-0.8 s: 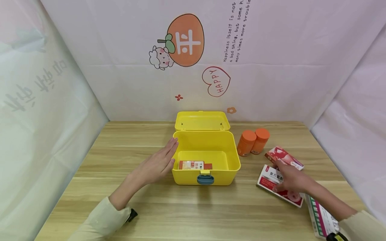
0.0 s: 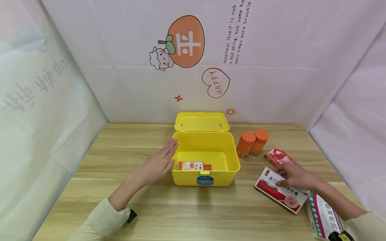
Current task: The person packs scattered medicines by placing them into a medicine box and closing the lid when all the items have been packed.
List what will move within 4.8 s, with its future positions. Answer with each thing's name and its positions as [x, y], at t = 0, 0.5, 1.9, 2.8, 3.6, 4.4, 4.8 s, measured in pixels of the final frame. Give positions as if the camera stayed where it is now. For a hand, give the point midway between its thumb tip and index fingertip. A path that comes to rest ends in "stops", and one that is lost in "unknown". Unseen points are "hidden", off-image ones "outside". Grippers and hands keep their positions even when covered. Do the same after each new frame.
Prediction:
red and white medicine box: [281, 190] [280, 188] [276, 181] [270, 175] [263, 169] [249, 162] [242, 159]
right hand: [277, 180] [277, 179] [274, 171] [267, 164] [259, 160] [246, 154] [237, 149]

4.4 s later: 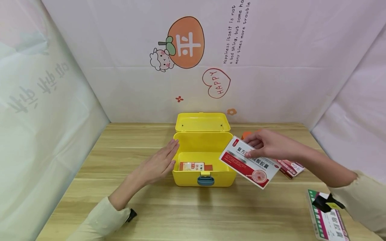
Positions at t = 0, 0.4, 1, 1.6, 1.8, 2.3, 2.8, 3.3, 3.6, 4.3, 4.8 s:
red and white medicine box: [250, 162] [242, 159] [227, 148] [217, 149] [213, 147] [207, 151] [202, 159] [197, 160] [194, 162] [194, 166] [195, 167]
right hand: [246, 154] [238, 150] [223, 141] [214, 141] [210, 140] [203, 145] [198, 153] [193, 157] [191, 159] [192, 164] [196, 153]

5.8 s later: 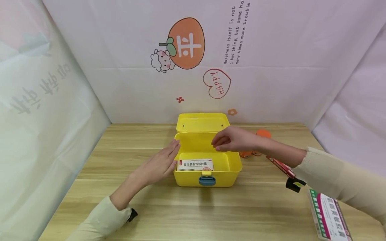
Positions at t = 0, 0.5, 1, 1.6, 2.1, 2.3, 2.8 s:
right hand: [218, 149] [231, 153] [243, 158] [258, 163] [274, 166] [281, 168] [303, 176]

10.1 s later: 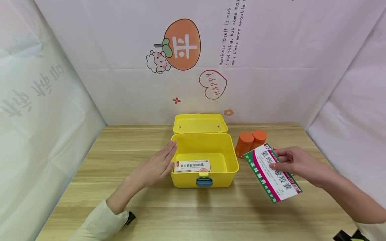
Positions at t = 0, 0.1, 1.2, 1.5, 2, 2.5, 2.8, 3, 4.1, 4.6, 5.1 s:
green, pink and white medicine box: [271, 173] [270, 171] [249, 156] [244, 154] [235, 150] [225, 149] [219, 148] [214, 147] [198, 154] [196, 158] [192, 160]
right hand: [272, 161] [269, 160] [248, 148] [242, 145] [233, 142] [223, 141] [216, 141] [212, 141] [195, 151] [193, 155] [190, 157]

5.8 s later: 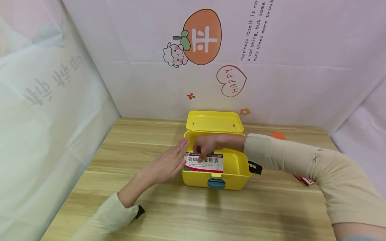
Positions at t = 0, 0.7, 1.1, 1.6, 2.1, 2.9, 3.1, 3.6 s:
right hand: [200, 161] [202, 161] [211, 150] [228, 147] [242, 151] [260, 157] [265, 158] [276, 161]

